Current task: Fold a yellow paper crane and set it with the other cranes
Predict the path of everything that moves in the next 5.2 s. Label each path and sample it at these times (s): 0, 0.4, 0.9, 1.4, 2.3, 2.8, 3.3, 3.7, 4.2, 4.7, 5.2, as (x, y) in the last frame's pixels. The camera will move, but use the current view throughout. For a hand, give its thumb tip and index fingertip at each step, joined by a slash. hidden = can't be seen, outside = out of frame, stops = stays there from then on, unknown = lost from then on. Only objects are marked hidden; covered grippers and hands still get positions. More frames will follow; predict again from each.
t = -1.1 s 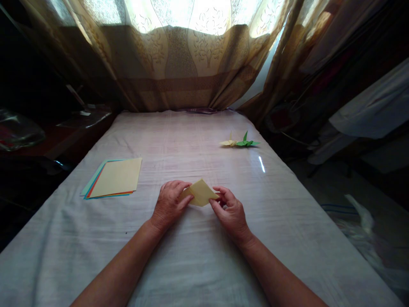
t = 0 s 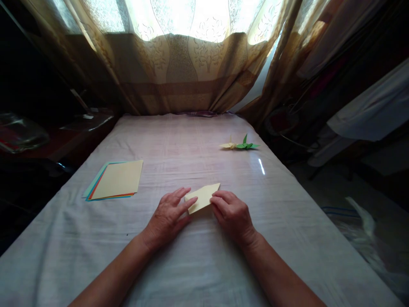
partly folded yellow paper: (202, 198) (201, 206) (201, 204) stops
left hand: (186, 214)/(196, 199) (190, 221)/(197, 221) (190, 213)/(189, 215) (192, 204)/(190, 199) (203, 229)/(206, 215) (202, 229)/(207, 215) (202, 229)/(206, 216) (201, 229)/(207, 215) (199, 231)/(205, 216) (177, 232)/(185, 211) (204, 245)/(206, 213)
right hand: (214, 202)/(208, 203) (211, 215)/(209, 219) (206, 218)/(208, 223) (207, 211)/(210, 218) (210, 212)/(210, 216) (213, 214)/(210, 215) (213, 213)/(211, 214) (209, 212)/(210, 214) stops

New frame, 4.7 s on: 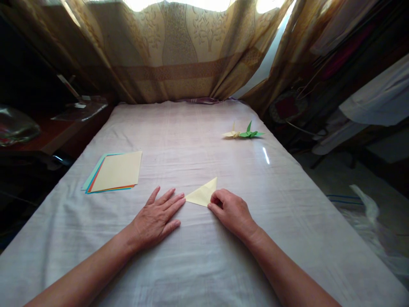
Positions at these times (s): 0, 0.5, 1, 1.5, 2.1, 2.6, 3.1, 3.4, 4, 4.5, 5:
partly folded yellow paper: (203, 194) (204, 192) (203, 194) (203, 195) (202, 194) (203, 194) (205, 205) (205, 207) (201, 205) (199, 206) (197, 208)
left hand: (179, 222)/(186, 201) (207, 234)/(208, 204) (189, 231)/(192, 203) (189, 219)/(192, 203) (195, 199)/(196, 190) (198, 201)/(198, 195) (207, 206)/(203, 197) (206, 206)/(202, 197) (203, 207)/(201, 195) stops
right hand: (212, 204)/(213, 206) (211, 203)/(212, 205) (210, 204)/(207, 202) (213, 218)/(207, 206) (213, 205)/(210, 198) (210, 196)/(210, 200) (210, 201)/(206, 200) (206, 204)/(204, 199) (204, 204)/(203, 200) (204, 204)/(200, 202) (204, 206)/(199, 203)

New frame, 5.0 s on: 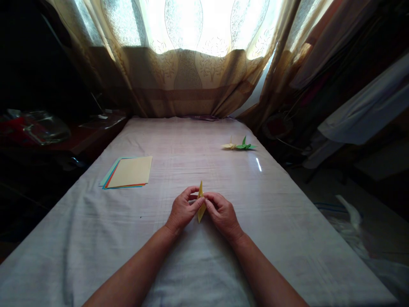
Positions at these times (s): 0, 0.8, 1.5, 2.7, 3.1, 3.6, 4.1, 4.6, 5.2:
partly folded yellow paper: (201, 202) (204, 202) (202, 207) (193, 202) (192, 202) (195, 203) (197, 206) (198, 212) (201, 213)
left hand: (205, 199)/(202, 191) (191, 199)/(200, 192) (195, 200)/(201, 192) (195, 198)/(199, 199) (198, 198)/(200, 199) (190, 195)/(190, 198) (185, 205)/(195, 190) (192, 215)/(197, 198) (193, 210)/(199, 200)
right hand: (206, 200)/(202, 198) (216, 200)/(209, 191) (210, 201)/(207, 193) (207, 193)/(204, 200) (205, 200)/(202, 191) (198, 205)/(204, 187) (208, 202)/(200, 195) (205, 207)/(200, 197) (211, 208)/(202, 201)

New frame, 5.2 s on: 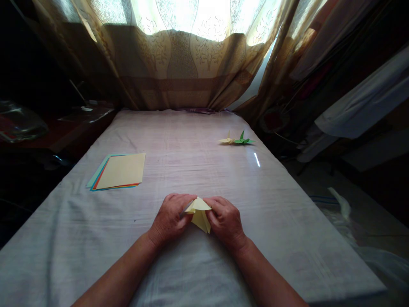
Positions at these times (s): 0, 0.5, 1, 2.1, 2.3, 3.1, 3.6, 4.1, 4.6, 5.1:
partly folded yellow paper: (199, 213) (205, 210) (206, 204) (201, 206) (201, 205) (201, 204) (204, 214) (205, 212) (203, 211) (196, 188)
left hand: (191, 211)/(197, 199) (198, 213)/(200, 195) (198, 201)/(202, 201) (198, 197)/(198, 186) (200, 195)/(199, 203) (197, 196)/(203, 197) (196, 218)/(203, 201) (198, 233)/(202, 211) (197, 230)/(200, 208) (201, 225)/(202, 200)
right hand: (210, 208)/(200, 200) (213, 199)/(205, 197) (214, 196)/(206, 200) (213, 199)/(205, 199) (215, 197)/(207, 201) (208, 202)/(204, 191) (213, 210)/(204, 202) (220, 209)/(208, 201) (209, 201)/(206, 204) (201, 193)/(192, 184)

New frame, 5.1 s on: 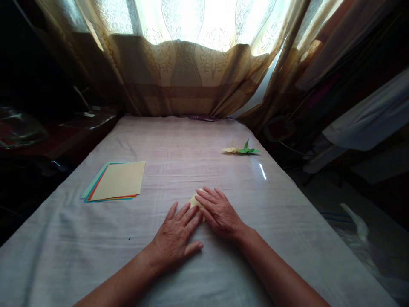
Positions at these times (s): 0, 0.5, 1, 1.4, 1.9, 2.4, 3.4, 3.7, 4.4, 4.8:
partly folded yellow paper: (197, 203) (199, 204) (204, 205) (203, 206) (202, 204) (201, 205) (208, 206) stops
left hand: (202, 247)/(204, 216) (203, 246)/(205, 220) (208, 226)/(206, 204) (201, 216)/(204, 196) (186, 215)/(192, 208) (192, 207)/(194, 202) (203, 217)/(201, 217) (203, 216)/(200, 218) (199, 217)/(202, 216) (199, 219)/(203, 215)
right hand: (203, 209)/(194, 198) (204, 205)/(198, 190) (214, 221)/(207, 202) (214, 222)/(209, 201) (213, 220)/(211, 201) (209, 223)/(208, 206) (213, 219)/(212, 221) (217, 218)/(217, 223) stops

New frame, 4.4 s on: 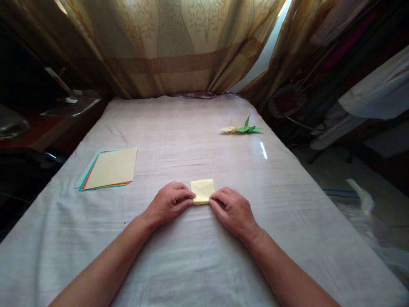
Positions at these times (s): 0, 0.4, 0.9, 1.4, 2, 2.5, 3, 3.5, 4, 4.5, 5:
left hand: (192, 200)/(196, 199) (192, 202)/(197, 198) (193, 197)/(195, 197) (196, 192)/(193, 196) stops
right hand: (212, 199)/(211, 203) (213, 199)/(211, 203) (213, 198)/(210, 202) (218, 202)/(215, 204) (218, 199)/(219, 204) (218, 200)/(220, 205) (223, 201)/(220, 203) (221, 202)/(219, 204) (212, 206)/(207, 198) stops

